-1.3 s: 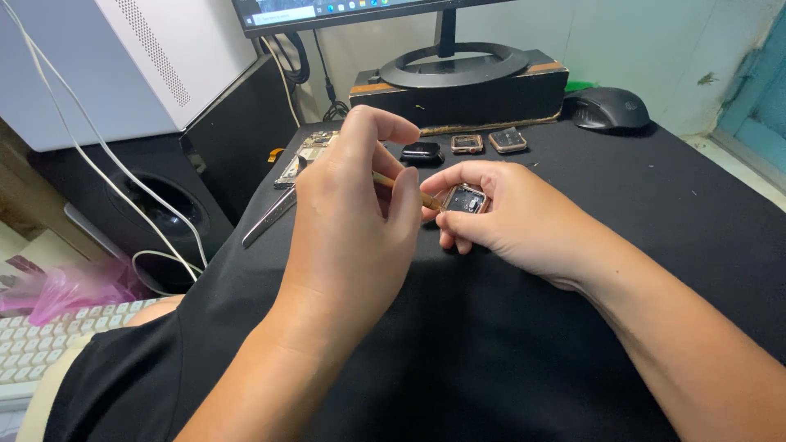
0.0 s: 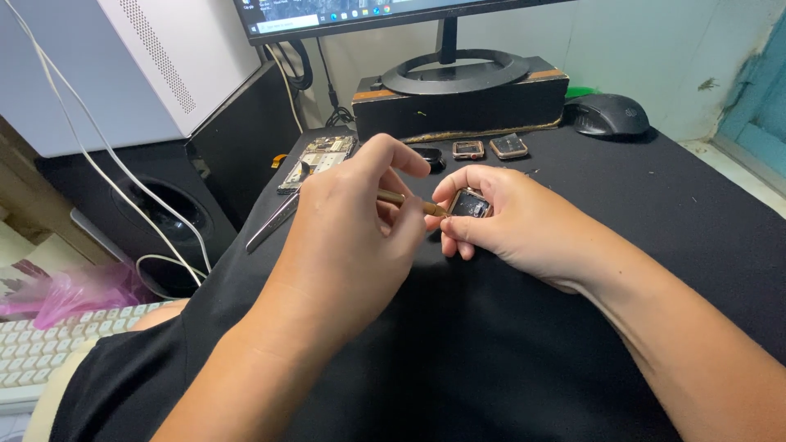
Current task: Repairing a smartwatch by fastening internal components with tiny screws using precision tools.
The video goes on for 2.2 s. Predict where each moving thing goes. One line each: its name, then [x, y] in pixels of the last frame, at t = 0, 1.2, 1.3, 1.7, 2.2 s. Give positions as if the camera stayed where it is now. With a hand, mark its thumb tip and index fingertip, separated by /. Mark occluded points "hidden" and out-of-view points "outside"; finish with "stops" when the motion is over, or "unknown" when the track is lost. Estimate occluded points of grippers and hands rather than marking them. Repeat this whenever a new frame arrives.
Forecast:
left hand: [407, 206]/[427, 182] [415, 185]/[420, 198] [399, 199]/[428, 184] [416, 189]/[422, 198] [417, 186]/[421, 193]

